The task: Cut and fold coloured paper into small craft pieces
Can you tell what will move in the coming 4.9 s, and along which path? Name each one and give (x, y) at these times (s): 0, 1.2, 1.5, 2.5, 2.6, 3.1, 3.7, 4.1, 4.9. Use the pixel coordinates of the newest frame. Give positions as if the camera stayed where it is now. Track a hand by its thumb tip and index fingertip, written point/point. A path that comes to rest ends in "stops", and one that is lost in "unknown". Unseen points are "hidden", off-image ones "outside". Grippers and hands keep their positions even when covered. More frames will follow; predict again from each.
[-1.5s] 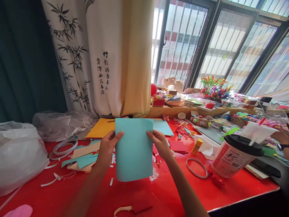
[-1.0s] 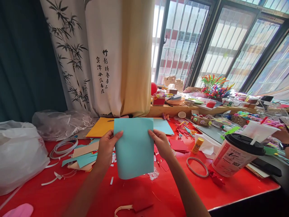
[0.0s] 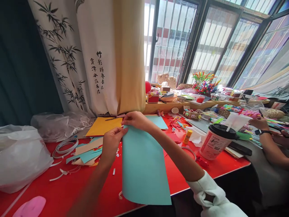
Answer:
light blue paper sheet: (144, 164) (162, 146) (166, 140) (133, 143) (120, 136) (136, 150) (133, 156) (138, 157) (139, 152)
left hand: (128, 129)/(125, 134) (150, 169)/(149, 181) (133, 158)/(135, 161) (122, 149)/(123, 143) (113, 146)/(113, 139) (114, 154)/(114, 146) (111, 145)/(111, 140) (112, 148)/(111, 143) (110, 149)/(109, 145)
right hand: (121, 123)/(123, 124) (151, 95)/(151, 102) (158, 97)/(159, 105) (174, 116)/(172, 103) (185, 132)/(165, 126) (158, 157)/(154, 152) (159, 164)/(153, 162) (165, 159)/(160, 156) (168, 159)/(163, 155)

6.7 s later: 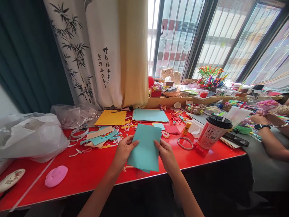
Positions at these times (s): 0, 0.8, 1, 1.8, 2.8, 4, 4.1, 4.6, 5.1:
light blue paper sheet: (145, 148) (149, 145) (152, 144) (146, 151) (148, 154) (145, 151) (146, 153) (147, 150) (145, 150)
left hand: (140, 140)/(140, 137) (142, 146)/(144, 146) (141, 148)/(137, 136) (140, 138)/(140, 136) (140, 139)/(139, 141) (136, 150)/(138, 144) (136, 153)/(139, 146) (135, 156)/(144, 154) (141, 146)/(143, 147)
right hand: (155, 141)/(150, 139) (158, 139)/(155, 138) (162, 138)/(158, 138) (155, 143)/(150, 142) (157, 142)/(152, 143) (154, 148)/(149, 142) (154, 148)/(150, 143) (158, 143)/(151, 140) (151, 146)/(150, 140)

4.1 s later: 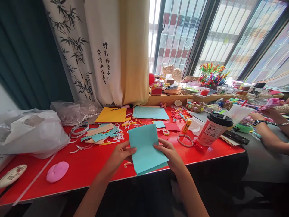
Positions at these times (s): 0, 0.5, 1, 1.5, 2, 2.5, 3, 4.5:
light blue paper sheet: (146, 149) (148, 146) (146, 147) (144, 145) (146, 142) (145, 140) (151, 141) (144, 140)
left hand: (137, 149)/(139, 143) (135, 152)/(145, 150) (142, 143)/(143, 143) (140, 138)/(138, 141) (145, 146)/(144, 144) (145, 153)/(143, 141) (138, 144)/(138, 141) (127, 139)/(125, 137)
right hand: (154, 145)/(151, 139) (159, 140)/(151, 136) (152, 142)/(150, 137) (146, 152)/(141, 149) (147, 152)/(145, 154) (156, 145)/(148, 148) (154, 153)/(149, 151) (160, 144)/(158, 147)

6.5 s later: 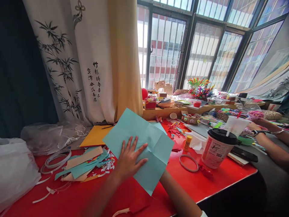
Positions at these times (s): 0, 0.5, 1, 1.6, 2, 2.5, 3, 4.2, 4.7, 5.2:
light blue paper sheet: (140, 148) (139, 155) (127, 139) (132, 140) (131, 138) (132, 138) (132, 137) (119, 148) (127, 147) (130, 146)
left hand: (145, 159)/(147, 143) (114, 138)/(111, 137) (105, 139)/(103, 138) (108, 139)/(108, 141) stops

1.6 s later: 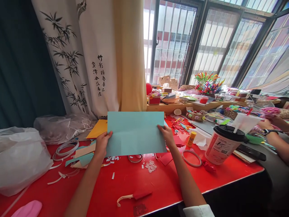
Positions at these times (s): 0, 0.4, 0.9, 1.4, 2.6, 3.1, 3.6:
light blue paper sheet: (136, 133) (135, 131) (136, 131) (136, 131) (123, 140) (131, 139) (134, 139)
right hand: (159, 126)/(157, 127) (160, 127)/(157, 129) (161, 126)/(159, 129) (161, 126)/(159, 129) (153, 128)/(150, 129) (142, 133)/(138, 134) (144, 132)/(141, 135)

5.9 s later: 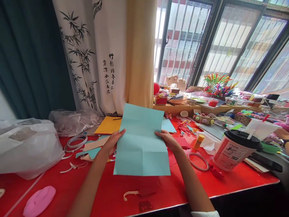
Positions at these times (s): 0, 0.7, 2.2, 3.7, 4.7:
light blue paper sheet: (142, 140) (147, 135) (160, 124) stops
yellow paper sheet: (109, 125) (109, 125) hidden (135, 126) (138, 143)
left hand: (126, 130)/(129, 130) (126, 137)/(128, 137) unknown
right hand: (157, 132)/(155, 130) (160, 129)/(158, 128) (157, 124)/(154, 130) (151, 128)/(149, 125) (146, 127)/(140, 128)

